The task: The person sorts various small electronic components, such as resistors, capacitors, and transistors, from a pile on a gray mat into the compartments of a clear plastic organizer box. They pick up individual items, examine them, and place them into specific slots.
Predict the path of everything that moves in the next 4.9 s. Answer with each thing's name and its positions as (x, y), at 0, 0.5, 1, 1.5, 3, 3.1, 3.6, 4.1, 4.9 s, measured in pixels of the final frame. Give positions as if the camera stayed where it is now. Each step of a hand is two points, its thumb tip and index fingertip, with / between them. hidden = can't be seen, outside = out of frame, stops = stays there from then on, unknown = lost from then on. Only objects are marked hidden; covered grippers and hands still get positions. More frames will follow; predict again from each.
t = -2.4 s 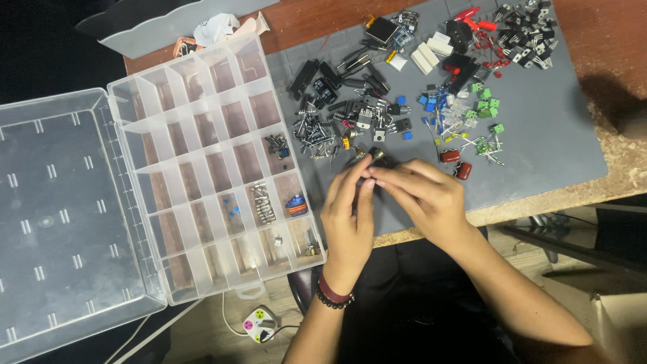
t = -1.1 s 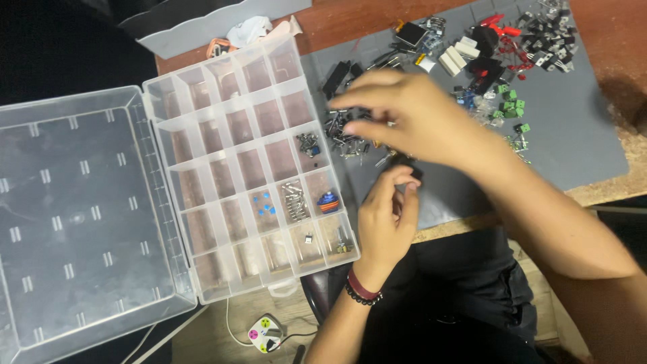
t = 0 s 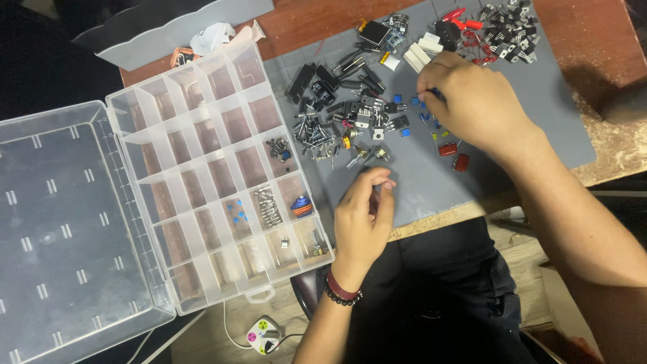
small dark component: hidden (423, 112) (392, 176) (396, 170) (396, 170) (396, 170) (396, 176) (402, 182) hidden
left hand: (386, 186)/(389, 175) (385, 186)/(389, 176) (389, 182)/(390, 167) (377, 173)/(385, 166) (378, 185)/(388, 178) (376, 184)/(386, 176) (379, 180)/(391, 176) (399, 187)/(399, 182) (387, 199)/(380, 200)
right hand: (429, 95)/(427, 95) (430, 113)/(432, 110) (395, 180)/(396, 172) (414, 160)/(419, 154) (341, 142)/(332, 122) (394, 136)/(396, 125) (406, 174)/(403, 169) (408, 176)/(406, 181) (319, 156)/(320, 158)

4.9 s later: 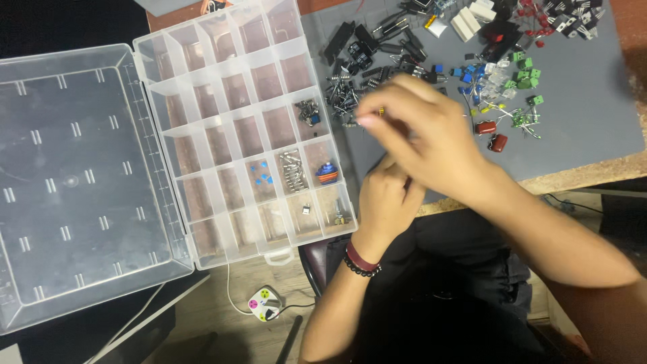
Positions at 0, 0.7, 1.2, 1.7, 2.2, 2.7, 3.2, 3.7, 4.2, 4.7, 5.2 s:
small black chip: (469, 56) (469, 56) (471, 57) (472, 56) (435, 148) (418, 148) (333, 101) hidden hidden hidden hidden
left hand: (419, 173)/(410, 174) (427, 165)/(425, 171) (427, 163)/(426, 171) (429, 162)/(428, 172) (429, 154)/(435, 145) (414, 150)/(421, 152) (420, 162)/(417, 174) (426, 159)/(425, 171) (425, 162)/(426, 170) (425, 162)/(425, 173) (426, 156)/(429, 163)
right hand: (364, 116)/(363, 118) (486, 42)/(480, 37) (482, 57)/(483, 58) (478, 51)/(480, 56) (438, 150)/(436, 150) (427, 155)/(423, 147) (336, 100)/(338, 103) (426, 63)/(429, 64) (506, 57)/(491, 69) (511, 64)/(503, 47) (447, 131)/(451, 132)

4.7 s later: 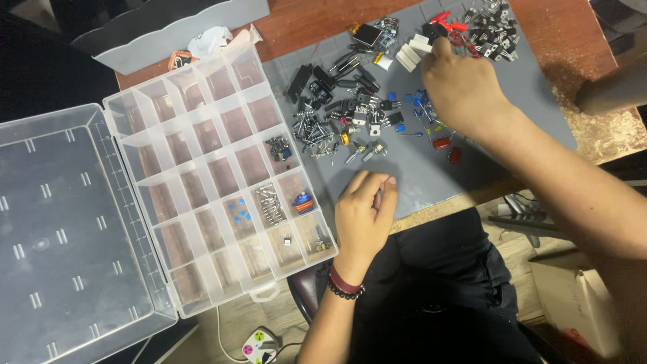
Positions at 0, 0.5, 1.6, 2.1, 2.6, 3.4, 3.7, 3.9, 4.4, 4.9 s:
tiny black component: hidden (399, 148) (392, 177) (343, 133) hidden hidden hidden hidden hidden hidden
left hand: (389, 181)/(391, 191) (388, 176)/(392, 182) (391, 178)/(394, 174) (390, 194)/(394, 192) (393, 195)/(388, 200) (393, 186)/(399, 195) (393, 185)/(399, 193) (394, 186)/(400, 193) (391, 181)/(398, 186) (389, 173)/(391, 164)
right hand: (452, 87)/(443, 73) (405, 151)/(409, 152) (395, 182)/(391, 175) (349, 131)/(350, 132) (320, 144)/(302, 145) (480, 45)/(480, 16) (489, 46)/(489, 32) (488, 48)/(492, 33) (479, 67)/(486, 64) (406, 170)/(404, 157)

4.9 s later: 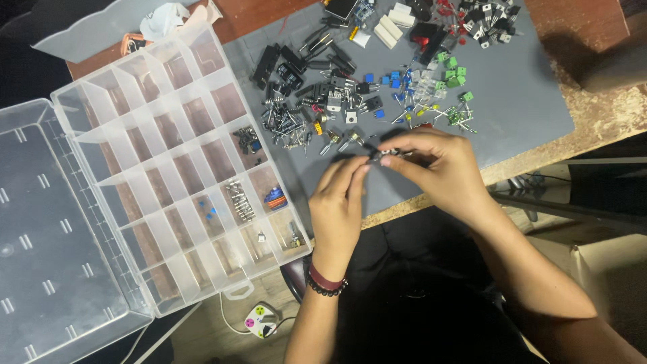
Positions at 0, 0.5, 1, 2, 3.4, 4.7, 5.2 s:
black transistor with metal tab: (375, 157) (365, 167) (376, 188) (259, 240) (262, 252) stops
black transistor with metal tab: hidden hidden (392, 158) (392, 158) (387, 199) (378, 216) (254, 255)
left hand: (364, 165)/(367, 155) (356, 165)/(364, 165) (368, 191)/(371, 184) (256, 253)/(251, 250) (379, 213)/(385, 201) (372, 222)/(371, 213) (251, 261)/(240, 260)
right hand: (383, 161)/(380, 147) (380, 172)/(372, 169) (384, 182)/(379, 188) (399, 173)/(400, 176) (390, 204)/(391, 190) (384, 210)/(380, 222) (402, 182)/(399, 192)

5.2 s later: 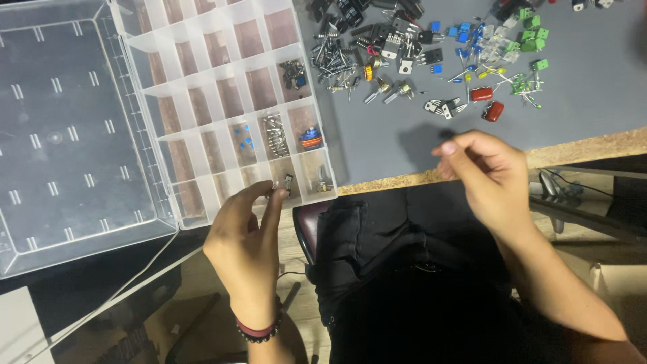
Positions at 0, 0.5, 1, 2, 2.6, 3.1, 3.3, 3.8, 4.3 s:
black transistor with metal tab: (457, 106) (457, 106) (463, 103) (425, 176) (426, 173) (405, 187) (369, 199) (292, 172) hidden
left hand: (279, 192)/(269, 188) (301, 189)/(295, 184) (380, 192)/(383, 183) (412, 180)/(420, 174) (406, 187)/(421, 176) (396, 201)/(403, 191) (359, 200)/(361, 198) (289, 180)/(280, 170) (345, 164)/(345, 154)
right hand: (447, 144)/(440, 155) (445, 120)/(461, 94) (467, 107)/(462, 102) (432, 184)/(428, 174) (429, 172)/(440, 194) (412, 189)/(408, 217) (402, 216)/(407, 235) (456, 140)/(465, 157) (466, 118)/(471, 111)

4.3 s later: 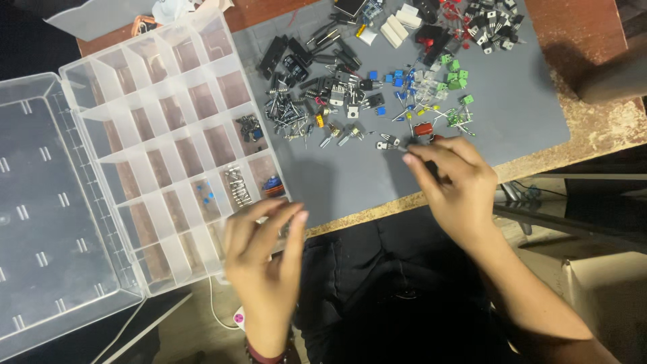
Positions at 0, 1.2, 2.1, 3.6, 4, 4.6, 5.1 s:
black transistor with metal tab: (403, 149) (385, 201) (385, 220) (245, 225) (248, 224) hidden hidden
left hand: (301, 214)/(299, 205) (373, 209)/(379, 203) (378, 218)/(382, 229) (242, 229)/(235, 224) (244, 232)/(240, 227) (256, 240)/(261, 230) (367, 214)/(369, 204)
right hand: (409, 156)/(412, 149) (392, 201)/(380, 207) (387, 228)/(391, 213) (379, 224)/(378, 229) (389, 203)/(388, 217) (399, 158)/(399, 144) (392, 147)/(389, 142)

